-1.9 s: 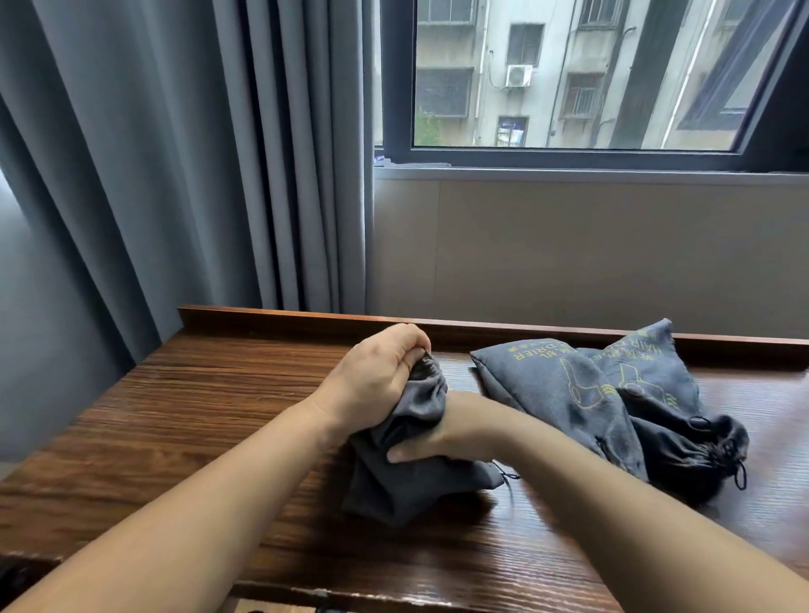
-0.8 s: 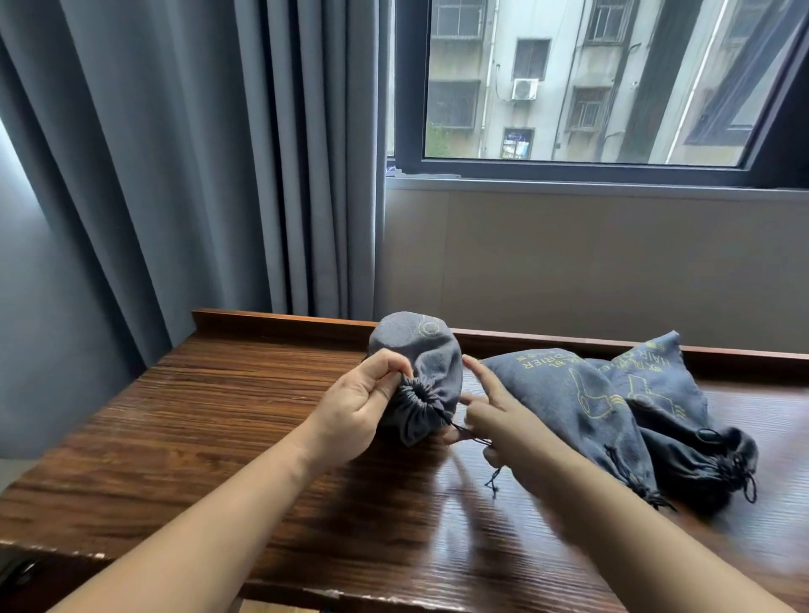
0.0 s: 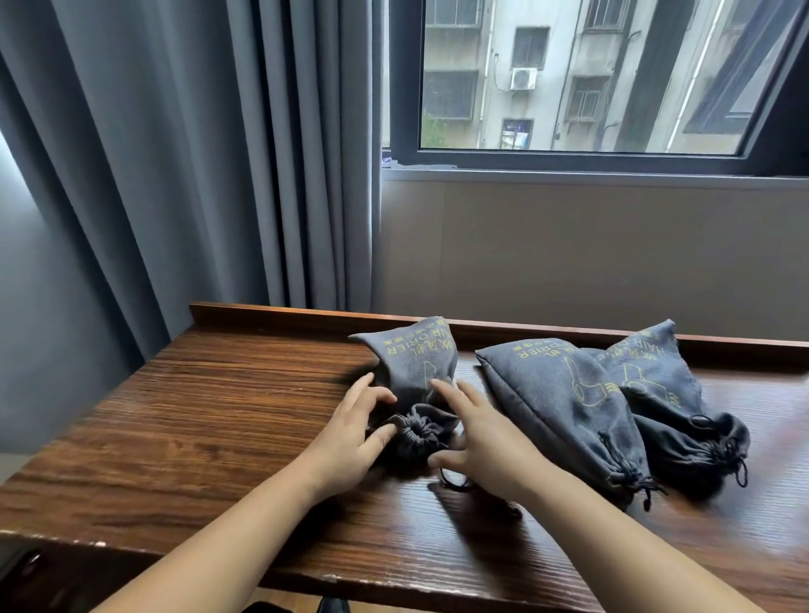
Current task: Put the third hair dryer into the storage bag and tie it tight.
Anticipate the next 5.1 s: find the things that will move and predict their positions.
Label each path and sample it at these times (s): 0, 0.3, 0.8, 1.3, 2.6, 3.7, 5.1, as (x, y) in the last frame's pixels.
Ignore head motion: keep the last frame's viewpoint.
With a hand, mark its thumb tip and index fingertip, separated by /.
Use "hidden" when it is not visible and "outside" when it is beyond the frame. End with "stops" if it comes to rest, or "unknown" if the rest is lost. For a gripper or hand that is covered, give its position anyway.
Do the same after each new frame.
left hand: (393, 428)/(396, 402) (383, 453)/(372, 398) (389, 436)/(370, 452) (408, 464)/(392, 436) (437, 455)/(448, 469) (420, 460)/(429, 465) (409, 455)/(407, 458)
right hand: (428, 460)/(433, 376) (443, 474)/(473, 450) (440, 442)/(461, 461) (435, 446)/(446, 456) (431, 487)/(440, 514) (445, 446)/(431, 443) (442, 442)/(421, 407)

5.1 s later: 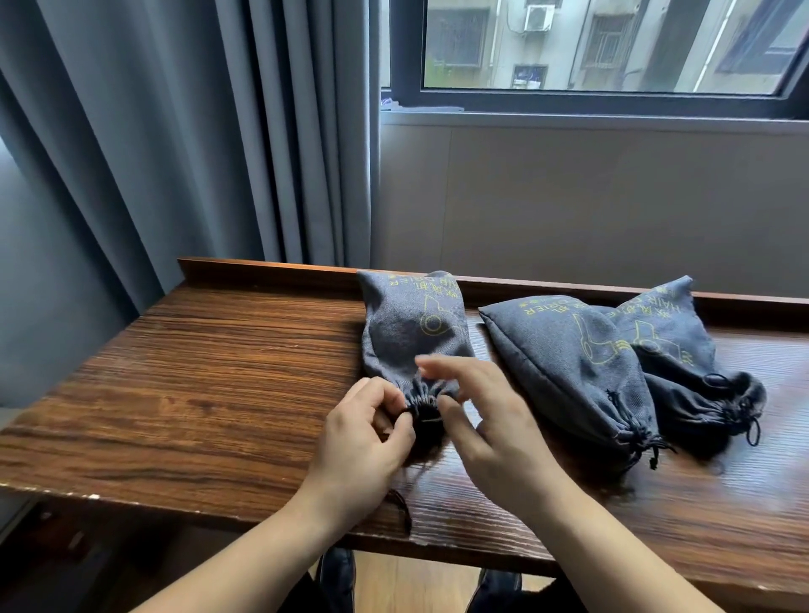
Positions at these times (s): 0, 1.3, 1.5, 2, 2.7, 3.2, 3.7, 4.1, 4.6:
left hand: (407, 412)/(405, 416) (395, 386)/(370, 418) (403, 394)/(378, 426) (431, 375)/(445, 429) (417, 410)/(420, 441) (389, 395)/(372, 434) (408, 414)/(402, 432) (432, 440)/(416, 455) (438, 413)/(445, 420)
right hand: (442, 399)/(419, 364) (525, 342)/(543, 372) (514, 344)/(526, 374) (388, 467)/(407, 479) (443, 420)/(451, 406) (473, 400)/(490, 402) (460, 422)/(482, 433) (468, 424)/(471, 456) (454, 438)/(476, 424)

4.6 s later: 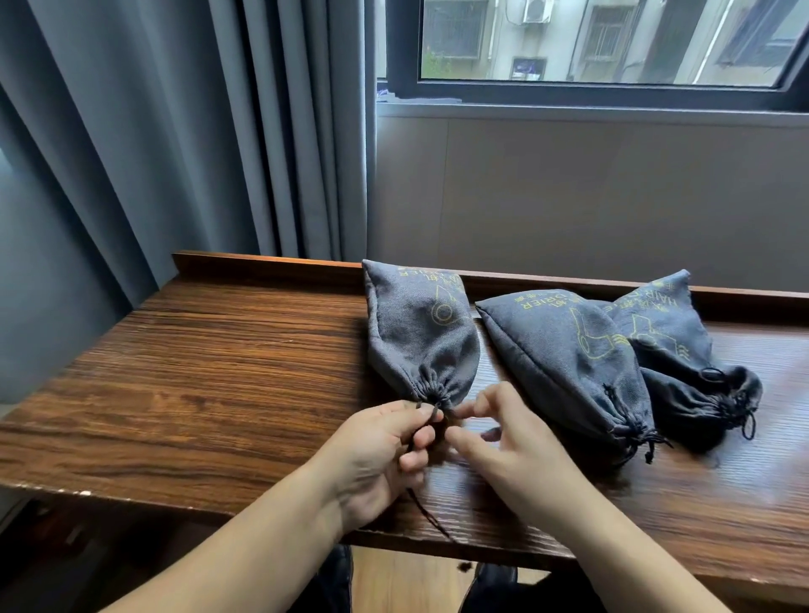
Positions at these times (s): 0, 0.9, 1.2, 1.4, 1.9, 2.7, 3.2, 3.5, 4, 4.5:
left hand: (433, 408)/(440, 415) (422, 422)/(420, 426) (409, 416)/(418, 418) (400, 417)/(418, 415) (424, 423)/(423, 424) (418, 418)/(416, 419) (382, 397)/(376, 405) (372, 386)/(365, 395) (415, 378)/(418, 375) (365, 370)/(374, 363)
right hand: (449, 433)/(471, 419) (427, 424)/(428, 424) (425, 412)/(428, 418) (426, 412)/(430, 423) (425, 419)/(428, 426) (399, 455)/(430, 439) (459, 422)/(470, 441) (474, 415)/(485, 434) (459, 412)/(482, 434) (483, 394)/(507, 419)

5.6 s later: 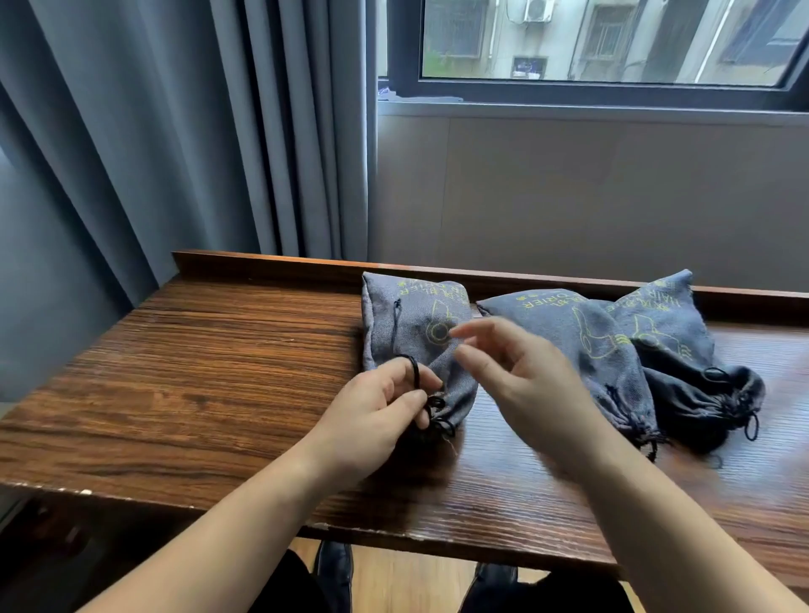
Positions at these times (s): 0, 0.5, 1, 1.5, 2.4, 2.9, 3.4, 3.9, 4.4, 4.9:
left hand: (425, 390)/(440, 388) (432, 390)/(411, 383) (423, 412)/(388, 408) (428, 418)/(427, 372) (424, 424)/(418, 410) (420, 404)/(439, 366) (425, 406)/(434, 399) (427, 413)/(414, 409) (383, 419)/(381, 427) (359, 420)/(360, 435)
right hand: (458, 353)/(454, 337) (433, 406)/(431, 408) (437, 412)/(436, 422) (435, 406)/(432, 416) (432, 416)/(437, 424) (431, 414)/(440, 425) (428, 410)/(438, 421) (422, 405)/(427, 419) (441, 411)/(447, 419) (438, 422)/(444, 431)

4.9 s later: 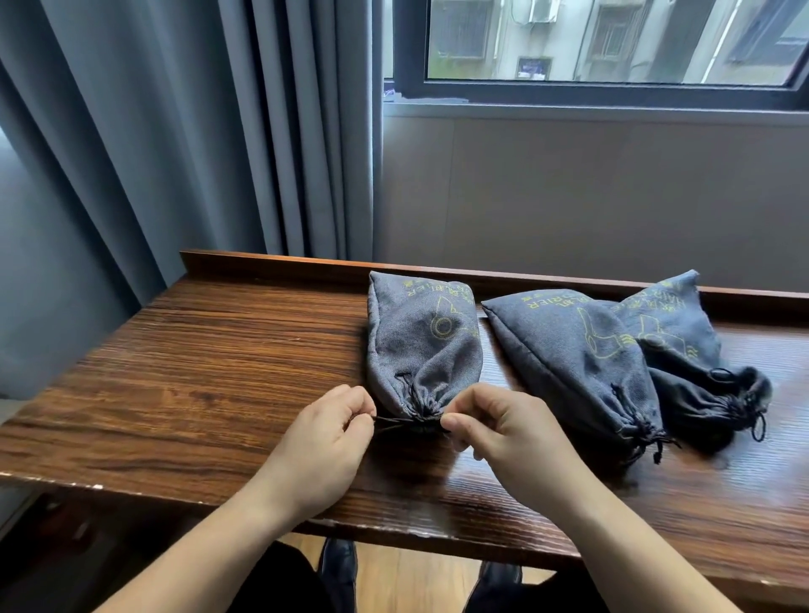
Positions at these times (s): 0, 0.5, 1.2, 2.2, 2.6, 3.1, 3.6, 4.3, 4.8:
gray drawstring hair dryer bag: (425, 345) (425, 342) (426, 350) (432, 352) (428, 335) (429, 343) (434, 332) (382, 324) (280, 312)
gray drawstring hair dryer bag: (578, 360) (578, 360) (578, 360) (578, 360) (578, 360) (578, 360) (557, 357) (465, 346) (362, 340)
left hand: (365, 417)/(366, 433) (389, 383)/(376, 400) (380, 388)/(386, 410) (428, 431)/(397, 347) (428, 364)/(417, 327) (431, 348)/(411, 288) (465, 334)/(418, 280) (373, 335)/(361, 264) (263, 314)/(258, 257)
right hand: (443, 420)/(450, 429) (449, 414)/(457, 422) (448, 416)/(460, 399) (428, 444)/(455, 381) (431, 416)/(452, 376) (455, 360)/(466, 333) (527, 328)/(570, 290) (417, 330)/(463, 281) (293, 313)/(360, 270)

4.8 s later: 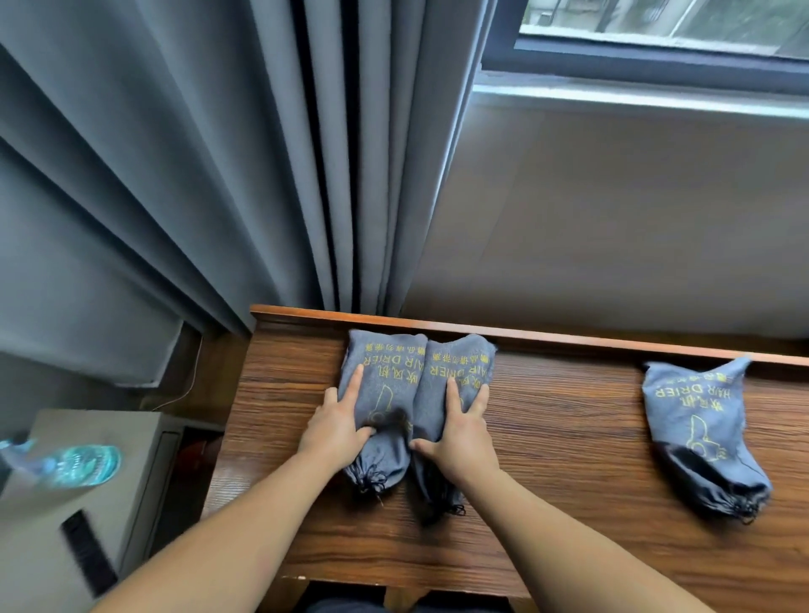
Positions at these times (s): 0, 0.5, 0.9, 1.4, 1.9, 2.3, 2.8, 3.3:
gray drawstring hair dryer bag: (380, 404) (315, 399) (302, 394) (302, 394) (302, 394) (302, 394) (315, 395) (295, 398)
gray drawstring hair dryer bag: (449, 415) (388, 407) (386, 409) (376, 401) stops
gray drawstring hair dryer bag: (702, 436) (702, 436) (702, 436) (702, 436) (684, 422) (582, 407) (466, 397) (433, 392)
left hand: (375, 425)/(356, 361) (309, 416)/(284, 358) (388, 415)/(376, 346) (555, 430)/(546, 387) (569, 444)/(559, 413) (492, 429)/(485, 400) (353, 421)/(341, 358) (324, 418)/(304, 353)
right hand: (410, 439)/(455, 374) (350, 448)/(386, 372) (404, 432)/(433, 372) (614, 439)/(636, 400) (673, 449)/(724, 407) (568, 443)/(611, 390) (434, 437)/(474, 378) (391, 433)/(432, 371)

